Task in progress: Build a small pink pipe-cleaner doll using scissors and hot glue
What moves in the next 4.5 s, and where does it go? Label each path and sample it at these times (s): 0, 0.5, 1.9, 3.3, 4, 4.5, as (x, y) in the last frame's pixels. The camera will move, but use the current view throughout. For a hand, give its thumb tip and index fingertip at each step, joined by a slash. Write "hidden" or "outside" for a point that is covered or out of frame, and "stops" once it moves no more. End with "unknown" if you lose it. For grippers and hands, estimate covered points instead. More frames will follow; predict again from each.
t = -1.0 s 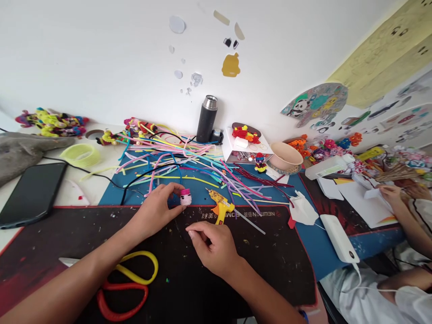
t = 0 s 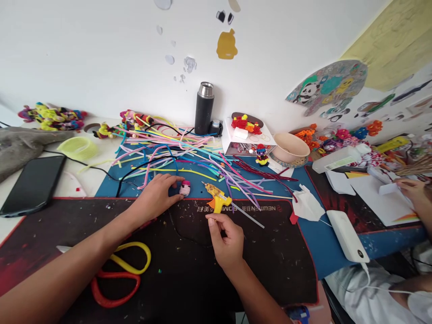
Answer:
yellow hot glue gun: (219, 198) (219, 198) (219, 198) (219, 198) (227, 201) (223, 198)
left hand: (184, 193)/(186, 182) (189, 189)/(188, 187) (188, 191)/(183, 194) (214, 228)/(210, 233) (214, 245)/(216, 250) (186, 206)/(184, 208)
right hand: (212, 219)/(204, 219) (212, 217)/(205, 217) (208, 212)/(201, 213) (221, 211)/(218, 216) (216, 214)/(217, 218) (210, 215)/(207, 206)

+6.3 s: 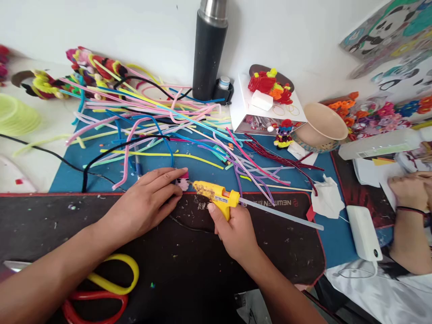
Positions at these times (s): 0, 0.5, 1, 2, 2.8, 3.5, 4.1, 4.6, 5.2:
yellow hot glue gun: (219, 196) (218, 197) (217, 196) (217, 195) (218, 195) (217, 195) (217, 196) (225, 198) (225, 182)
right hand: (208, 203)/(210, 219) (208, 204)/(216, 224) (209, 203)/(216, 224) (207, 204)/(216, 225) (208, 203)/(216, 224) (208, 203)/(216, 224) (207, 203)/(218, 223) (214, 203)/(217, 224) (218, 180)/(212, 192)

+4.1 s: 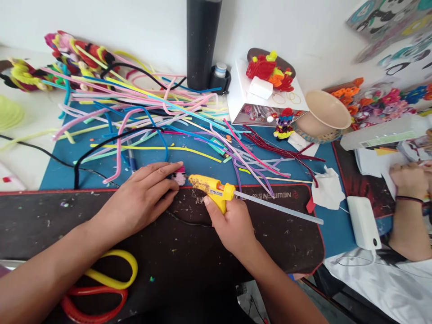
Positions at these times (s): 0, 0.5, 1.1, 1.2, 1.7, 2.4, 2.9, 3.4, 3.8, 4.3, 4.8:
small pink pipe-cleaner doll head: (180, 176) (178, 175) (178, 176) (177, 177) (174, 181) (174, 181) (174, 181) (178, 176) (174, 180) (176, 185) (175, 187)
yellow hot glue gun: (215, 190) (223, 191) (222, 174) (222, 175) (221, 188) (201, 175) stops
left hand: (175, 190)/(177, 191) (174, 189)/(175, 192) (172, 189)/(174, 193) (172, 189)/(174, 193) (163, 190)/(162, 190) (179, 220)/(176, 216) (171, 206)/(175, 189) (180, 181)/(184, 166) (174, 185)/(180, 170) (176, 190)/(181, 172) (176, 191)/(182, 174)
right hand: (205, 197)/(216, 217) (211, 197)/(216, 218) (215, 173)/(209, 186) (213, 176)/(216, 196) (226, 193)/(233, 216) (181, 214)/(184, 214) (185, 211)/(188, 213) (185, 198)/(190, 200) (178, 189)/(184, 193) stops

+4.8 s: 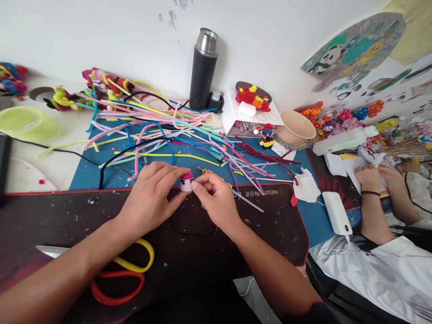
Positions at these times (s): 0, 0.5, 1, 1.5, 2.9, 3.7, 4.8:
small pink pipe-cleaner doll head: (186, 182) (186, 182) (186, 181) (187, 183) (183, 176) (175, 173) (177, 178)
left hand: (187, 185)/(191, 172) (186, 186)/(192, 173) (186, 185)/(192, 171) (186, 186)/(195, 173) (185, 182)/(184, 166) (176, 191)/(181, 161) (176, 179)/(181, 165)
right hand: (190, 183)/(195, 188) (191, 183)/(196, 188) (191, 181)/(199, 189) (191, 181)/(199, 190) (190, 185)/(191, 175) (173, 185)/(175, 162) (177, 189)/(176, 164)

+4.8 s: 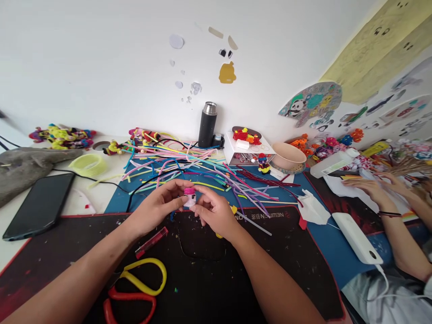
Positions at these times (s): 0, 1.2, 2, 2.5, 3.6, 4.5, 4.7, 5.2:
left hand: (190, 195)/(192, 187) (194, 204)/(195, 187) (195, 200)/(193, 189) (194, 199)/(192, 189) (188, 202)/(193, 184) stops
right hand: (190, 207)/(189, 187) (189, 207)/(189, 188) (188, 210)/(186, 190) (188, 210)/(186, 190) (201, 202)/(195, 198) (205, 201)/(206, 205) (201, 198)/(202, 201) (198, 198)/(198, 200)

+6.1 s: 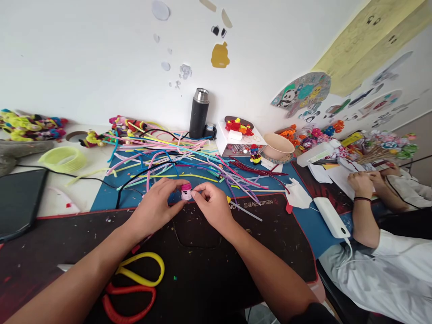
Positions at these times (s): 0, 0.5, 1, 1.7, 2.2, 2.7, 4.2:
left hand: (185, 198)/(189, 184) (182, 198)/(187, 186) (185, 192)/(188, 184) (191, 193)/(189, 197) stops
right hand: (193, 192)/(193, 194) (194, 190)/(196, 194) (192, 191)/(195, 195) (189, 197)/(191, 200) (191, 195)/(193, 200) (191, 195)/(193, 201) (189, 199)/(193, 201)

